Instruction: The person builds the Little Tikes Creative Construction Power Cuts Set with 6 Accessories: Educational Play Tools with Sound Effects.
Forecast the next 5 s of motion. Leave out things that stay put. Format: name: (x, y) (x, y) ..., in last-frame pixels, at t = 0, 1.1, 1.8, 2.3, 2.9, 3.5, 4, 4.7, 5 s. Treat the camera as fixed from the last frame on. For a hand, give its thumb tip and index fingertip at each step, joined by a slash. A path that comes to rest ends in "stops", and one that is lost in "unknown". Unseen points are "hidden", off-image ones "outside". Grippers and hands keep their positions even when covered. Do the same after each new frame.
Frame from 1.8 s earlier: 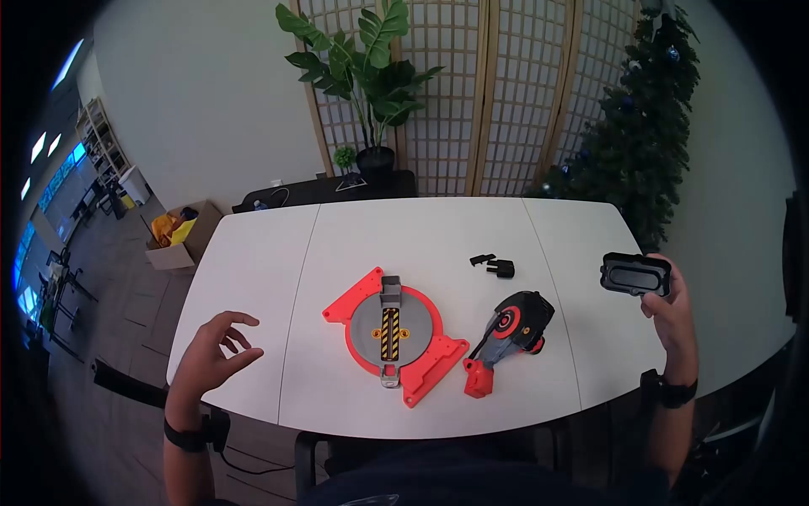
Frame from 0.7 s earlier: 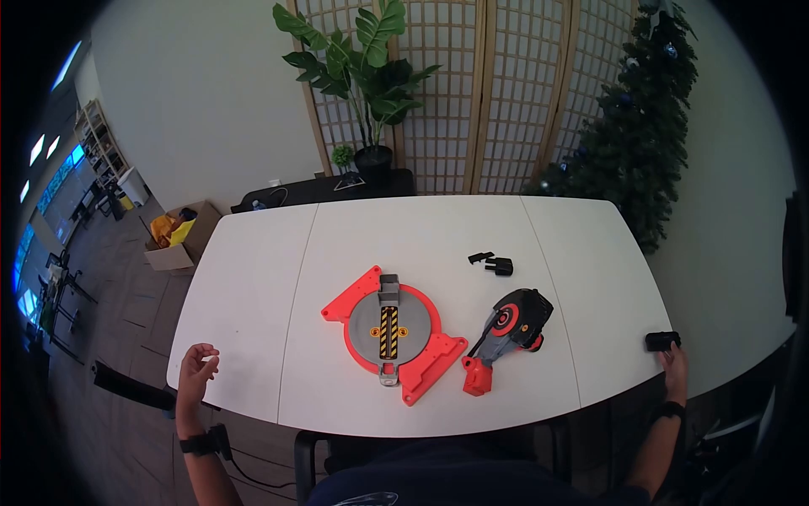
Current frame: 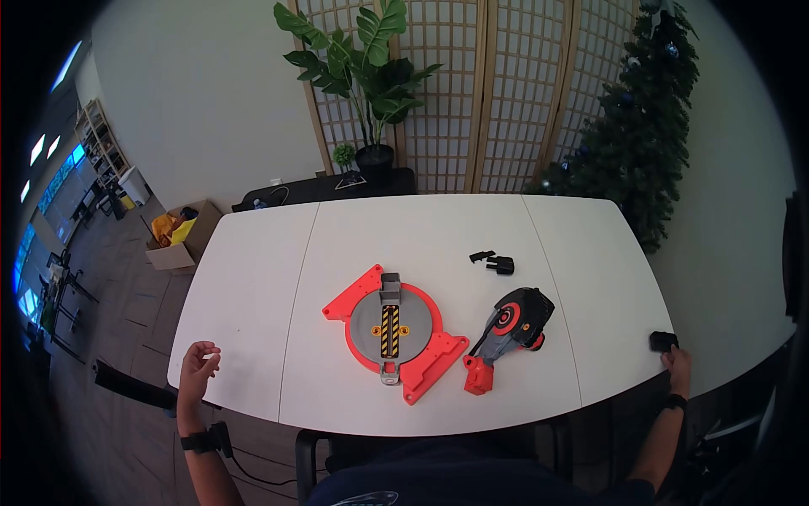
orange and black toy saw arm: (512, 328) (512, 328) (513, 329) (514, 329) (476, 279) (449, 273) (422, 247) (391, 236) (388, 240)
left hand: (216, 352)/(212, 343) (308, 325)/(302, 298) (346, 344)/(350, 292) (346, 332)/(345, 291) (388, 310)/(379, 259) (433, 276)/(441, 247) (403, 241)/(402, 213) (377, 231)/(372, 215) (375, 235)/(369, 219)
right hand: (673, 340)/(671, 347) (559, 344)/(552, 297) (538, 322)/(514, 306) (544, 317)/(522, 302) (514, 276)/(502, 254) (461, 266)/(465, 247) (465, 254)/(475, 223) (432, 388)/(443, 325) (428, 390)/(441, 327)

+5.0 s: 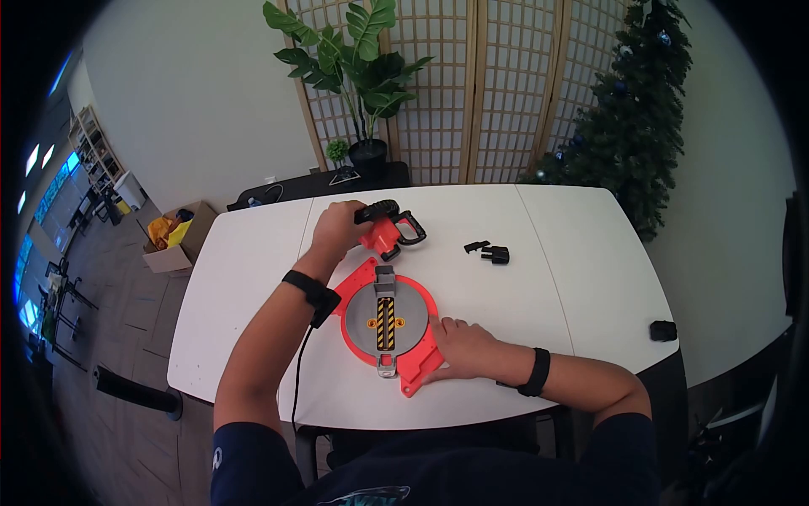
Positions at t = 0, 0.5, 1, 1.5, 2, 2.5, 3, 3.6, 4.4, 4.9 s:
orange and gray round saw base: (386, 323) (386, 323) (386, 323) (388, 323) (409, 319) (426, 312) stops
left hand: (368, 225)/(362, 209) (372, 229)/(365, 214) (374, 252)/(345, 227) (357, 293)/(330, 297) (370, 306)/(339, 310) (390, 330)/(347, 333) (393, 310)/(362, 280) (415, 290)/(387, 270) (419, 287)/(399, 263) (428, 285)/(415, 258)
right hand: (426, 380)/(437, 316) (433, 356)/(436, 312) (436, 372)/(439, 312) (444, 363)/(438, 315) (476, 338)/(456, 303) (489, 303)/(461, 281) (469, 304)/(462, 275) (496, 337)/(468, 270) stops

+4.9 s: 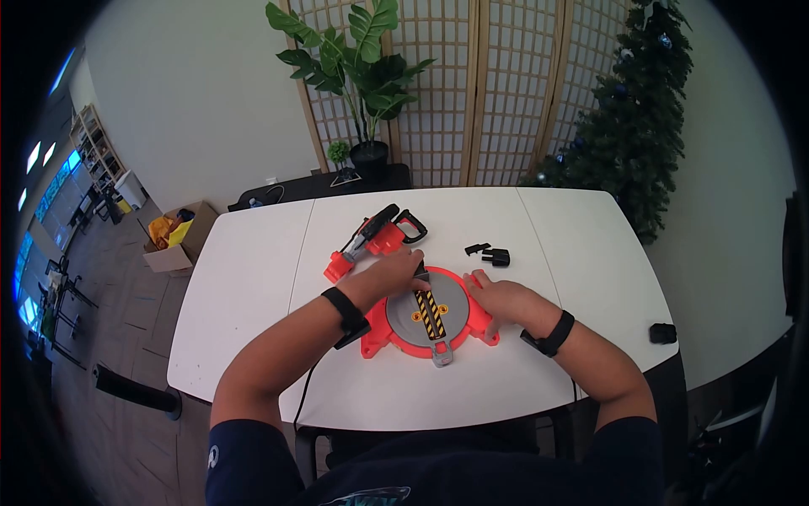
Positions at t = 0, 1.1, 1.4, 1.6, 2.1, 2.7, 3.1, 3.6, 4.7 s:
left hand: (429, 287)/(416, 260) (404, 334)/(396, 268) (396, 346)/(391, 279) (397, 344)/(391, 278) (403, 334)/(396, 272) stops
right hand: (495, 339)/(468, 271) (468, 340)/(470, 270) (466, 341)/(470, 271) (468, 340)/(470, 270) (461, 325)/(460, 269) (462, 322)/(457, 270) stops

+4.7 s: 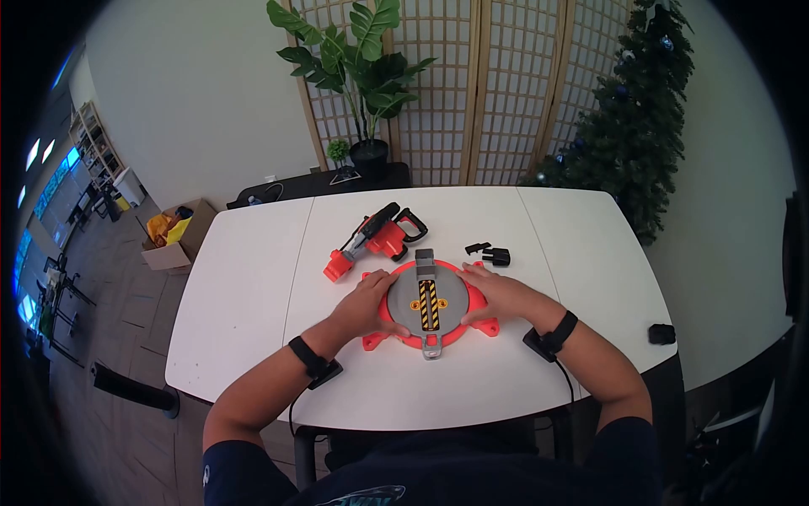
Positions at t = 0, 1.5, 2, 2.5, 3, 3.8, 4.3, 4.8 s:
black knob bolt: (499, 258) (379, 254) (361, 262) stops
flat black fence piece: (494, 250) hidden (495, 251) (494, 254) (484, 256) (484, 283) stops
left hand: (405, 335)/(395, 273) (378, 249)/(371, 245) (360, 260)/(358, 252) (357, 260)/(353, 252) (357, 263)/(362, 263) (365, 290)/(360, 299) (376, 298)/(358, 280) (386, 340)/(382, 271)
right hand: (465, 320)/(460, 267) (462, 258)/(468, 241) (504, 252)/(498, 246) (502, 259)/(501, 250) (487, 254)/(484, 250) (480, 271)/(476, 285) (481, 274)/(485, 281) (478, 277)/(478, 284)

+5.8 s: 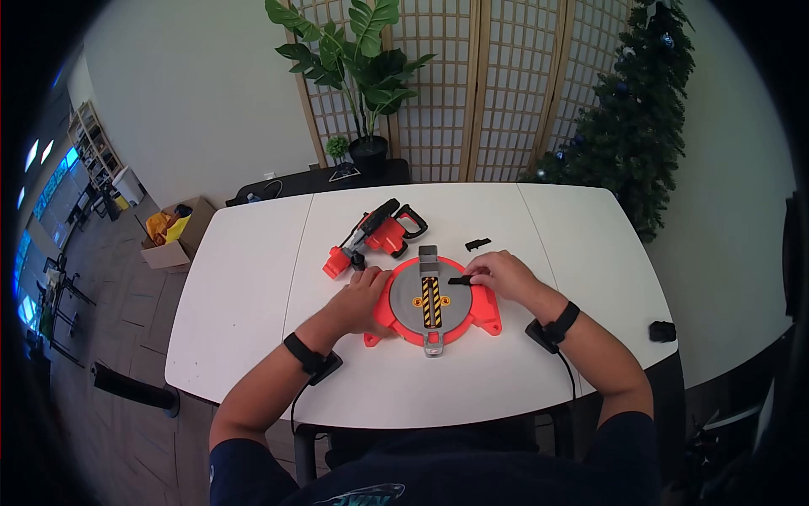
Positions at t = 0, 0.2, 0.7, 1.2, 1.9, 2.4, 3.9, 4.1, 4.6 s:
left hand: (393, 335)/(389, 270) (390, 334)/(388, 269) (389, 335)/(388, 270) (389, 334)/(387, 271) (389, 333)/(389, 271) (394, 337)/(392, 274) (405, 330)/(394, 272) (403, 323)/(388, 270) (403, 302)/(382, 253)
right hand: (473, 276)/(469, 271) (473, 277)/(469, 271) (477, 278)/(473, 272) (477, 280)/(474, 275) (477, 281)/(474, 275) (474, 283)/(471, 277) (470, 281)/(471, 256) (485, 251)/(482, 230) (488, 249)/(482, 238)

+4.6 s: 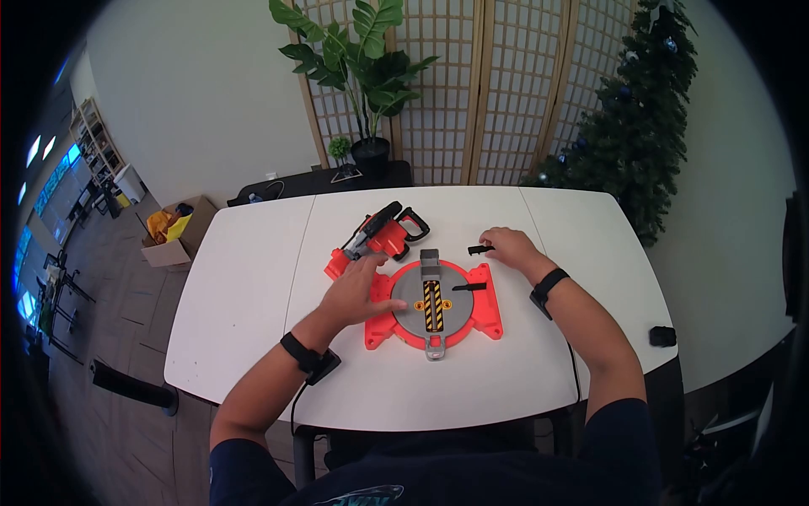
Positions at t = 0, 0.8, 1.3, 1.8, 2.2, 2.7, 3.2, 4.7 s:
flat black fence piece: (480, 249) (463, 239) (417, 283) (396, 276) (395, 284) (396, 291) stops
left hand: (404, 304)/(384, 255) (403, 292)/(387, 259) (423, 293)/(420, 277) (383, 281)/(384, 272) (380, 287)/(385, 279) (386, 292)/(384, 285) (384, 295)/(378, 287) (388, 294)/(375, 286)
right hand: (490, 252)/(484, 241) (473, 244)/(471, 239) (431, 279)/(432, 267) (461, 277)/(463, 269) (478, 282)/(475, 276) stops

